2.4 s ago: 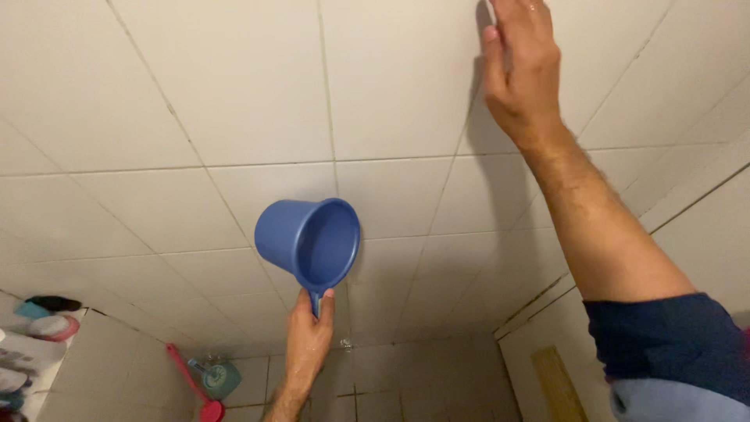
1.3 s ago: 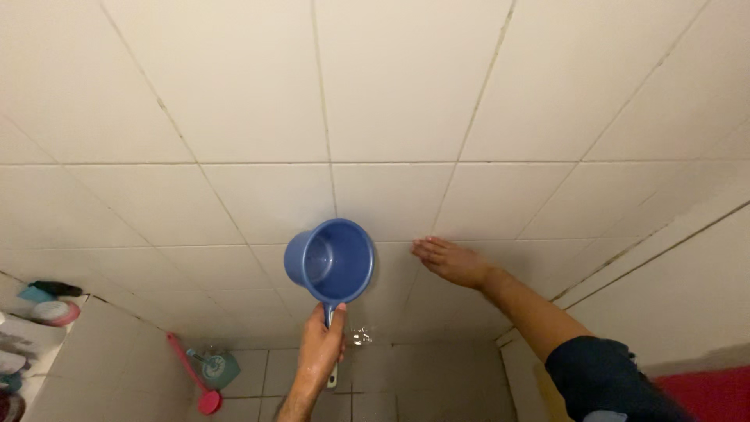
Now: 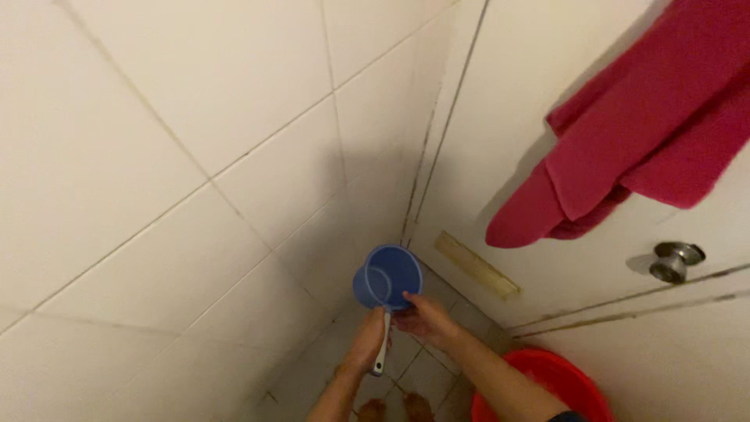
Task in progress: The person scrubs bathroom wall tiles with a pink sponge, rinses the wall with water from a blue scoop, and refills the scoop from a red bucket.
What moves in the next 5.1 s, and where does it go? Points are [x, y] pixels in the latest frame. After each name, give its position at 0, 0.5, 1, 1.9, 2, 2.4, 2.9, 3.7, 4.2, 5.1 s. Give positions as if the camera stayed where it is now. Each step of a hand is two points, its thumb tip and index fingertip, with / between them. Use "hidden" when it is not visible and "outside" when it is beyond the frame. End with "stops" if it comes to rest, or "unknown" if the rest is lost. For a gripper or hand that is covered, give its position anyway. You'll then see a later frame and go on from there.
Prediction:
blue plastic water scoop: [388, 280] [463, 349] outside outside outside outside outside [491, 391] [446, 353] [381, 299]
small pink sponge: hidden hidden hidden [512, 411] [511, 408] [520, 413] [522, 414] hidden hidden [380, 342]
left hand: [378, 306]/[391, 322] [437, 366]/[431, 379] [475, 408]/[470, 408] [521, 414]/[519, 417] [519, 411]/[517, 414] [528, 404]/[527, 406] [529, 414]/[527, 418] [468, 375]/[460, 374] [421, 345]/[428, 330] [362, 311]/[366, 289]
right hand: [405, 290]/[395, 304] [452, 367]/[437, 370] outside outside outside outside outside outside [505, 377]/[496, 356] [390, 336]/[397, 332]

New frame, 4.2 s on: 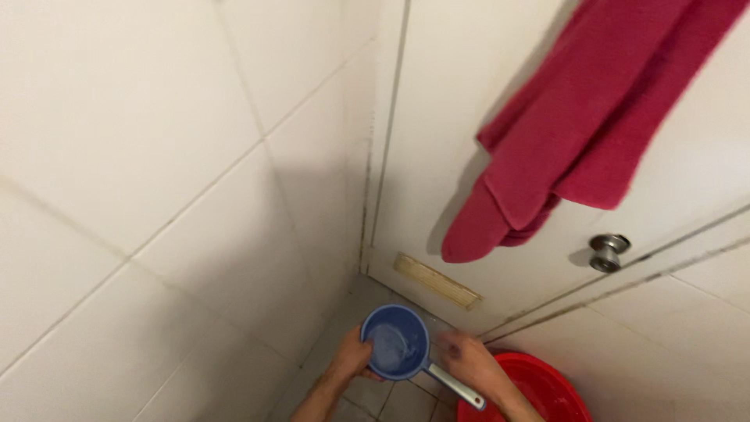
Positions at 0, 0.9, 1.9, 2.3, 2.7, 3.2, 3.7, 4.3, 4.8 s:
blue plastic water scoop: [395, 343] [321, 297] [187, 254] [120, 196] [234, 53] [224, 104] outside [77, 155] [167, 250]
small pink sponge: hidden [325, 339] [155, 268] hidden hidden hidden hidden hidden hidden
left hand: [370, 340]/[377, 326] [304, 312]/[308, 292] [109, 256]/[151, 235] [112, 219]/[125, 208] [99, 216]/[116, 206] [67, 238]/[84, 222] [12, 270]/[27, 259] outside [98, 318]/[114, 319]
right hand: [448, 355]/[439, 338] [331, 330]/[338, 325] [132, 255]/[166, 197] outside/[23, 116] [102, 31]/outside [114, 124]/[154, 53] outside outside [57, 268]/[104, 224]

